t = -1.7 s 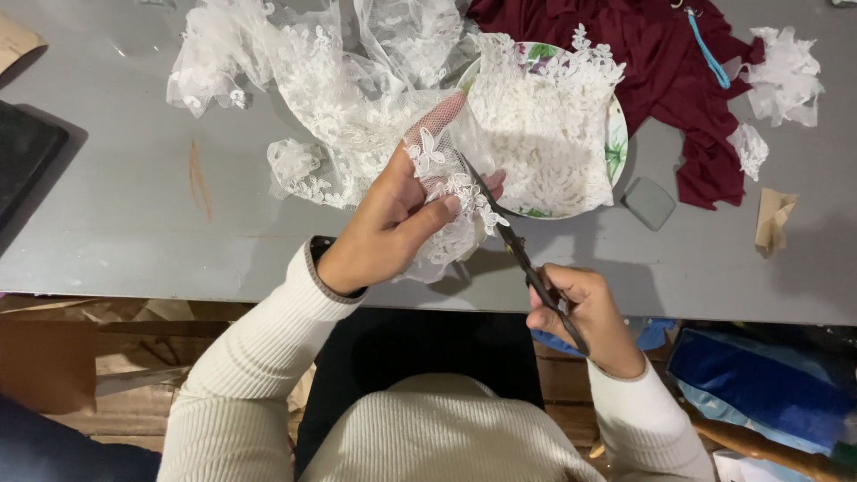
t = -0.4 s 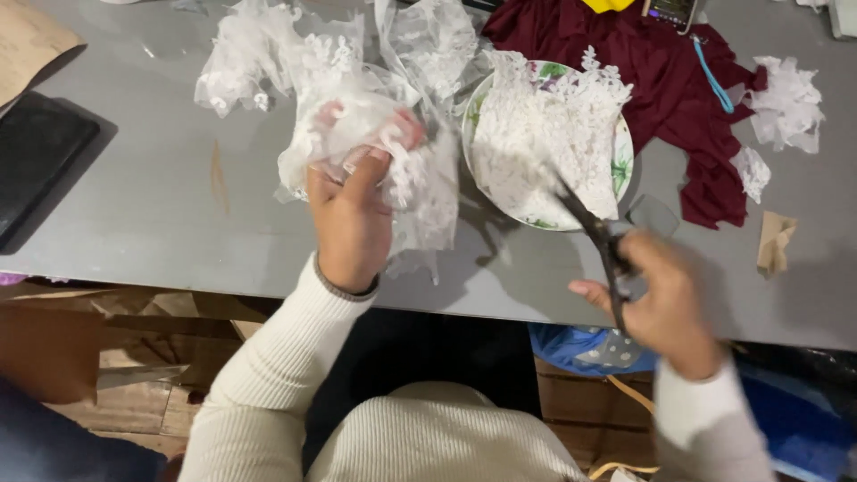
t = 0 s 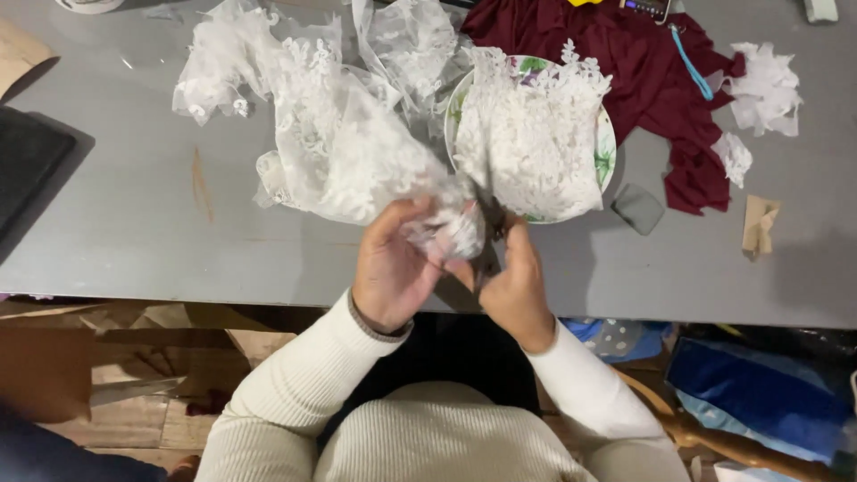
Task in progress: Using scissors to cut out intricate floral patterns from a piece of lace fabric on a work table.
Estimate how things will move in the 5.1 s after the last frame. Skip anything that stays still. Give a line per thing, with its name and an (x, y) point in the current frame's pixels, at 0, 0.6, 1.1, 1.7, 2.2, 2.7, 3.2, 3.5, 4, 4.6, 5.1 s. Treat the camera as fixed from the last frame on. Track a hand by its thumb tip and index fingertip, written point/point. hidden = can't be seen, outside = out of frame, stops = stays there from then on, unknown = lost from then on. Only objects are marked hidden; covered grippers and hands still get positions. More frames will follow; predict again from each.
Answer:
large black scissors: (493, 217) (491, 188) (507, 265) (506, 244) (502, 246) (506, 243) (523, 239) (518, 239) (507, 248) (501, 248) (510, 247)
long white floral lace on sheer tulle: (355, 141) (331, 140) (325, 144) (336, 152) (331, 150) (332, 145) (336, 142) stops
left hand: (419, 194)/(428, 197) (381, 156)/(364, 126) (429, 193)/(397, 149) (441, 222)/(419, 192) (439, 220)/(418, 193) (443, 211)/(430, 190) (441, 209)/(421, 169) (437, 205)/(419, 174) (443, 201)/(398, 149) (442, 197)/(398, 152) (449, 204)/(424, 159)
right hand: (440, 259)/(486, 220) (492, 229)/(517, 218) (495, 325)/(531, 310) (497, 302)/(539, 287) (495, 299)/(539, 288) (499, 294)/(543, 290) (524, 290)/(571, 286) (515, 291)/(562, 289) (496, 297)/(534, 304) (477, 298)/(533, 308) (499, 296)/(532, 297)

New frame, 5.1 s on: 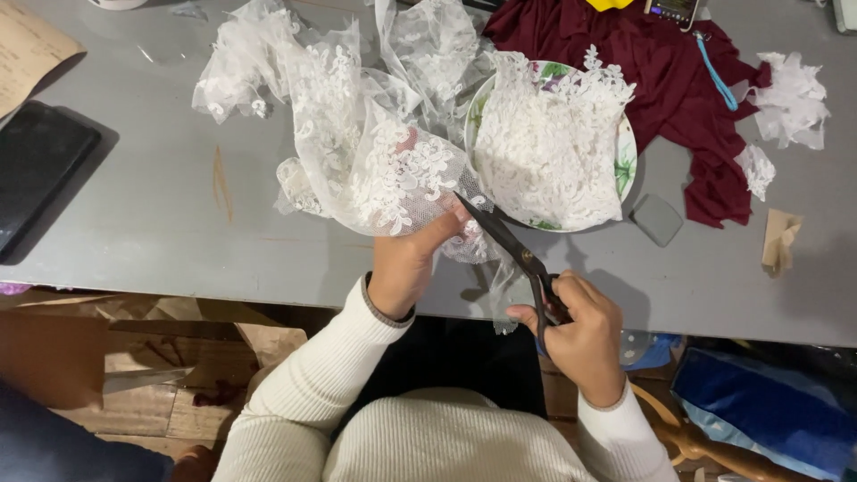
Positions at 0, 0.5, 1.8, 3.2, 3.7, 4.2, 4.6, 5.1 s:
large black scissors: (525, 258) (521, 257) (551, 246) (500, 237) (522, 247) (536, 252) (537, 253) (563, 248)
long white floral lace on sheer tulle: (362, 147) (365, 149) (363, 140) (352, 120) stops
left hand: (467, 216)/(442, 169) (470, 204)/(435, 162) (442, 167)/(435, 187) (460, 159)/(415, 160) (475, 186)/(438, 182) (462, 189)/(444, 184) (465, 195)/(436, 185) (468, 205)/(494, 172)
right hand: (512, 308)/(545, 310) (503, 305)/(537, 315) (527, 309)/(533, 294) (487, 290)/(504, 301) (522, 312)/(544, 316) (545, 320)/(566, 317) (543, 318)/(569, 319) (584, 308)/(617, 299)

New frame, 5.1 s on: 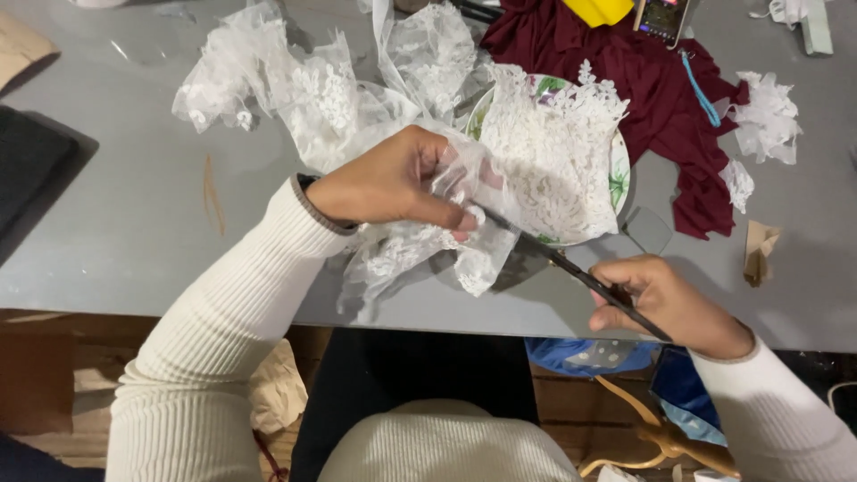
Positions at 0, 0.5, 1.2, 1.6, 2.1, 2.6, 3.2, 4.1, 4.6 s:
large black scissors: (564, 264) (546, 243) (542, 248) (538, 249) (532, 249) (529, 256) (527, 253) (502, 253) (518, 252)
long white floral lace on sheer tulle: (362, 137) (360, 131) (357, 121) (356, 132) (347, 140) (343, 137) (340, 138) (346, 131) (343, 129)
left hand: (478, 226)/(504, 193) (473, 187)/(468, 110) (420, 160)/(420, 79) (465, 208)/(470, 100) (466, 189)/(478, 156) (468, 200)/(474, 164) (460, 200)/(472, 163) (462, 187)/(468, 139) (463, 188)/(475, 143)
right hand: (586, 325)/(617, 315) (561, 300)/(590, 310) (549, 309)/(586, 314) (548, 310)/(576, 318) (547, 313)/(573, 317) (543, 315)/(568, 318) (539, 311)/(578, 309) (501, 310)/(514, 328) (518, 309)/(540, 321)

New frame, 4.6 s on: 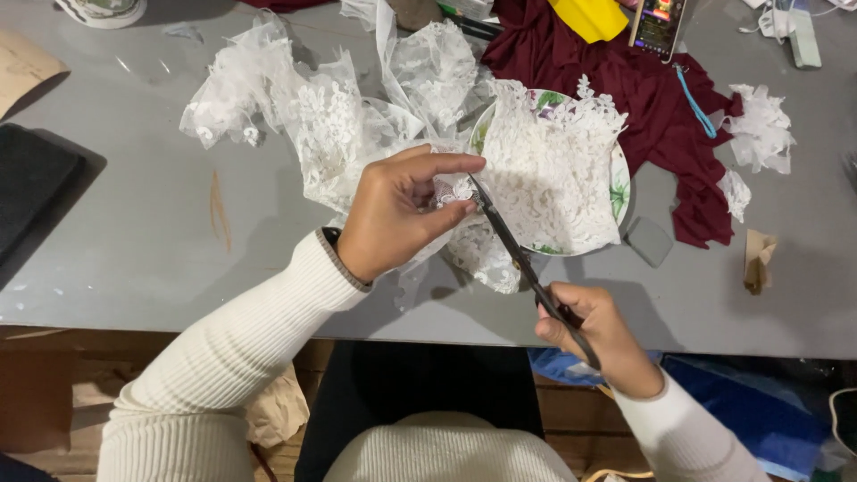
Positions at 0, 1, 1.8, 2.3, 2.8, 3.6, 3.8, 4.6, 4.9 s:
large black scissors: (524, 264) (525, 263) (520, 261) (609, 311) (539, 286) (528, 273) (531, 276) (549, 286) (537, 283)
left hand: (471, 203)/(483, 159) (460, 218)/(485, 178) (458, 218)/(484, 178) (445, 186)/(469, 169) (461, 211)/(479, 171) (458, 219)/(479, 166) (458, 224)/(481, 169) (449, 252)/(487, 185) (457, 239)/(486, 168)
right hand: (524, 321)/(547, 333) (540, 325)/(560, 327) (535, 322)/(555, 324) (655, 385)/(624, 366) (555, 345)/(578, 350) (545, 328)/(573, 333) (550, 334)/(579, 335) (573, 335)/(599, 331) (558, 343)/(586, 343)

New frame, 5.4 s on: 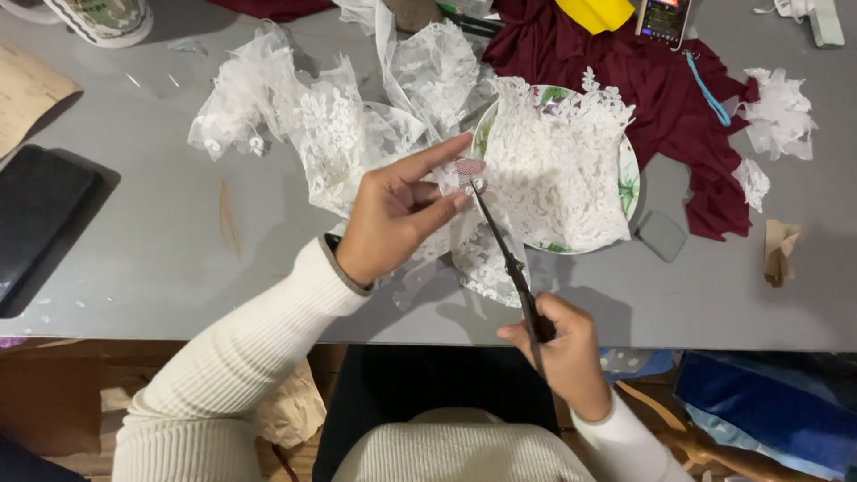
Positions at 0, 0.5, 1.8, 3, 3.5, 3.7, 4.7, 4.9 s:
large black scissors: (516, 272) (506, 266) (517, 250) (515, 262) (507, 260) (502, 259) (517, 267) (520, 268)
left hand: (467, 200)/(466, 138) (459, 197)/(446, 135) (435, 183)/(483, 187) (456, 190)/(422, 125) (453, 191)/(415, 125) (449, 189)/(411, 127) (462, 190)/(430, 122) (470, 198)/(442, 124)
right hand: (497, 329)/(536, 339) (480, 320)/(534, 332) (495, 302)/(529, 314) (484, 309)/(544, 325) (477, 305)/(535, 326) (471, 307)/(528, 326) (506, 329)/(535, 334) (523, 329)/(542, 334)

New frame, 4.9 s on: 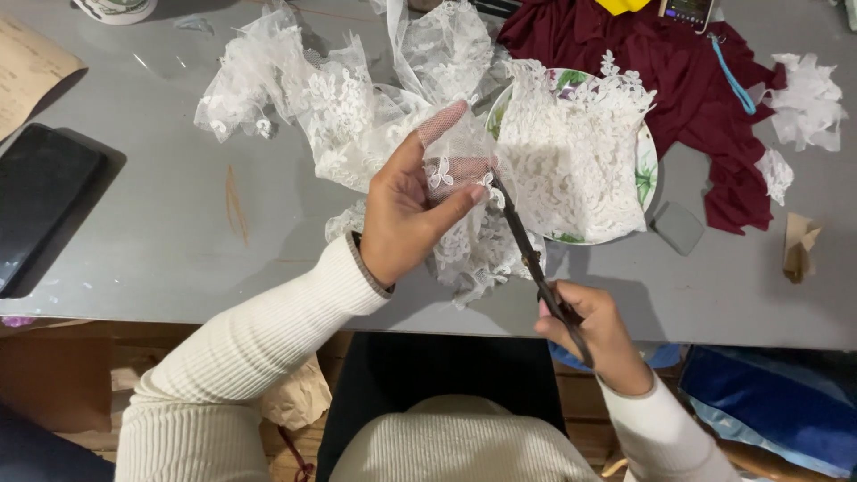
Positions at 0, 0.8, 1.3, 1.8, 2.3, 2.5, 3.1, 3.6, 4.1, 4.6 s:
large black scissors: (532, 260) (544, 249) (556, 257) (554, 260) (547, 249) (551, 239) (550, 253) stops
long white floral lace on sheer tulle: (372, 145) (369, 143) (365, 143) (361, 146) (359, 147) (352, 148) stops
left hand: (483, 187)/(456, 109) (486, 198)/(479, 113) (482, 206)/(487, 113) (479, 214)/(491, 122) (478, 211)/(450, 151) (475, 191)/(432, 93) (467, 199)/(482, 134) (472, 226)/(495, 176) (470, 228)/(495, 176) (466, 234)/(496, 180)
right hand: (533, 323)/(552, 328) (554, 316)/(582, 315) (572, 318)/(599, 321) (573, 321)/(602, 320) (563, 305)/(595, 313) (568, 293)/(590, 315) (565, 315)/(582, 313) (570, 313)/(592, 307) (573, 312)/(598, 305) (573, 320)/(606, 310)

